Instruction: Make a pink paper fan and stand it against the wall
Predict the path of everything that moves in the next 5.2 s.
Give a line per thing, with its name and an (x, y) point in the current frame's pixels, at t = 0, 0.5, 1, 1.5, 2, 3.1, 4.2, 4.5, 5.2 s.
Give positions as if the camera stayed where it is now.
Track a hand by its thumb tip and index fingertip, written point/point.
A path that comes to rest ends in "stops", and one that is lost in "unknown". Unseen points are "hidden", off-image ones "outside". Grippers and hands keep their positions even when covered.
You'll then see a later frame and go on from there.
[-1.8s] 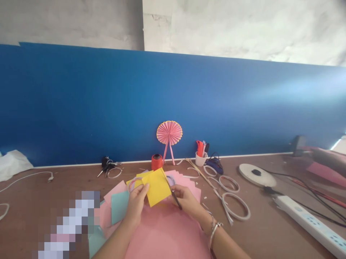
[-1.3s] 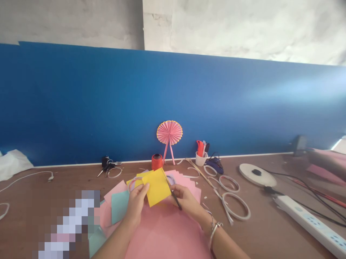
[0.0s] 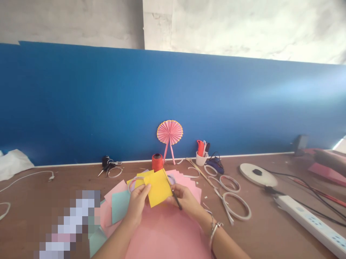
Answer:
yellow paper square: (158, 187) (158, 187) (158, 187) (157, 186) (139, 180) stops
black-handled scissors: (173, 193) (173, 193) (173, 191) (172, 190) (169, 191) (184, 185) (182, 184) stops
thin yellow paper strip: hidden hidden hidden hidden (160, 180) (160, 187) (182, 194) (181, 198) (170, 204)
left hand: (152, 184)/(156, 186) (153, 183)/(156, 186) (153, 184)/(156, 187) (153, 184)/(155, 188) (139, 180)/(128, 171) (162, 203)/(166, 197) (160, 203)/(169, 203) (159, 221)/(167, 214) (161, 238)/(168, 225)
right hand: (167, 202)/(167, 195) (166, 201)/(169, 196) (166, 199)/(171, 196) (166, 198)/(170, 196) (174, 200)/(171, 199) (188, 188)/(188, 187) (179, 181)/(178, 188) (178, 196)/(174, 197) (177, 205)/(171, 205)

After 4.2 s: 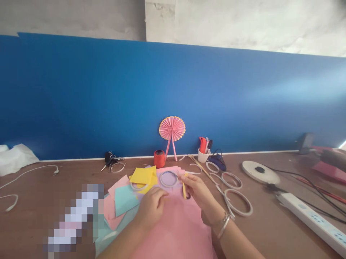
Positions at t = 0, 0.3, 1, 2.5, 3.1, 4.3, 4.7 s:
thin yellow paper strip: (184, 190) (182, 194) (172, 199) (168, 205) stops
left hand: (162, 198)/(170, 198) (161, 215)/(169, 209) (163, 231)/(170, 218) (165, 231)/(168, 221) (163, 225)/(169, 221) (166, 227)/(169, 217) (168, 230)/(172, 216)
right hand: (181, 177)/(180, 184) (180, 192)/(175, 192) (179, 200)/(172, 200) (178, 204)/(170, 192) stops

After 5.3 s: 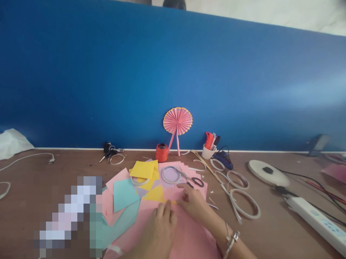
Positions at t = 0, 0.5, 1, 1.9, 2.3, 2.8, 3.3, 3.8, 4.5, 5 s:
thin yellow paper strip: (173, 202) (174, 202) (175, 202) (174, 202) (174, 202) (175, 202) (175, 201) (173, 194) (173, 199) (174, 188)
pink paper sheet: (181, 234) (181, 234) (181, 234) (181, 234) (181, 234) (181, 234) (181, 234) (174, 227) (174, 229) (175, 223)
left hand: (166, 227)/(172, 213) (165, 226)/(171, 216) (163, 226)/(170, 215) (165, 224)/(170, 216) (164, 225)/(170, 216) (166, 226)/(172, 218) (163, 220)/(169, 216) (162, 193)/(165, 198) (165, 198)/(169, 204) (163, 190)/(164, 193)
right hand: (182, 201)/(176, 188) (188, 202)/(181, 189) (194, 202)/(187, 195) (199, 206)/(192, 197) (202, 204)/(196, 198) (199, 200)/(198, 202) (194, 200)/(195, 204) (189, 194)/(182, 189) (186, 199)/(186, 205) (187, 188)/(191, 192)

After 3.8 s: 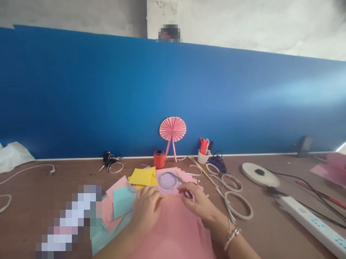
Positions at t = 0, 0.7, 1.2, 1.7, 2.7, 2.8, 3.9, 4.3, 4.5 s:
black-handled scissors: (182, 181) (182, 181) (182, 181) (182, 181) (182, 181) (186, 185) (191, 179) (197, 177) (195, 182)
thin yellow paper strip: (170, 199) (171, 203) (171, 193) (169, 188) (170, 164) (176, 174) (168, 162) stops
pink paper sheet: (172, 230) (172, 233) (172, 227) (171, 222) (155, 180) (160, 186) (155, 180) (173, 198) (173, 194)
left hand: (160, 198)/(163, 203) (163, 203)/(167, 208) (161, 195)/(163, 199) (149, 185)/(151, 184) (149, 180)/(148, 174) (150, 180)/(151, 175) (144, 177)/(146, 175) (153, 196)/(164, 193) (151, 186)/(155, 174)
right hand: (185, 198)/(179, 193) (183, 203)/(183, 208) (183, 192)/(187, 196) (187, 189)/(191, 191) (190, 187)/(189, 184) (188, 189)/(189, 191) (187, 182)/(185, 178) (194, 178)/(185, 181) (188, 189)/(186, 181)

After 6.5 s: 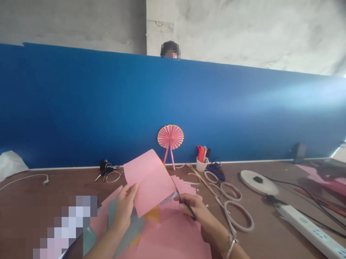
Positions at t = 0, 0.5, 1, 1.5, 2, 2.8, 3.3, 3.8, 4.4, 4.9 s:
pink paper sheet: (149, 183) (150, 184) (151, 186) (151, 186) (150, 185) (151, 187) (150, 187) (151, 186) (150, 187) (154, 189)

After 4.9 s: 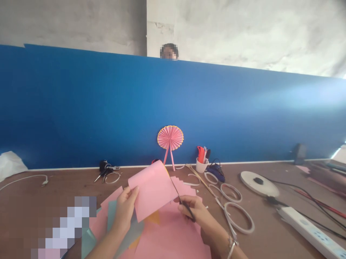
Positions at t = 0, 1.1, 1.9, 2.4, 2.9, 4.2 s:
thin yellow paper strip: (167, 170) (168, 171) (168, 172) (171, 175) (172, 177) hidden
pink paper sheet: (153, 190) (154, 191) (155, 192) (157, 195) (158, 195) (160, 199)
left hand: (139, 187)/(140, 187) (140, 187)/(141, 184) (140, 188)/(141, 184) (144, 189)/(145, 186) (143, 190)/(144, 185) (147, 191)/(148, 188)
right hand: (177, 207)/(174, 204) (175, 206)/(175, 206) (175, 207)/(175, 206) (175, 209)/(175, 205) (175, 209)/(175, 206) (181, 212)/(173, 201)

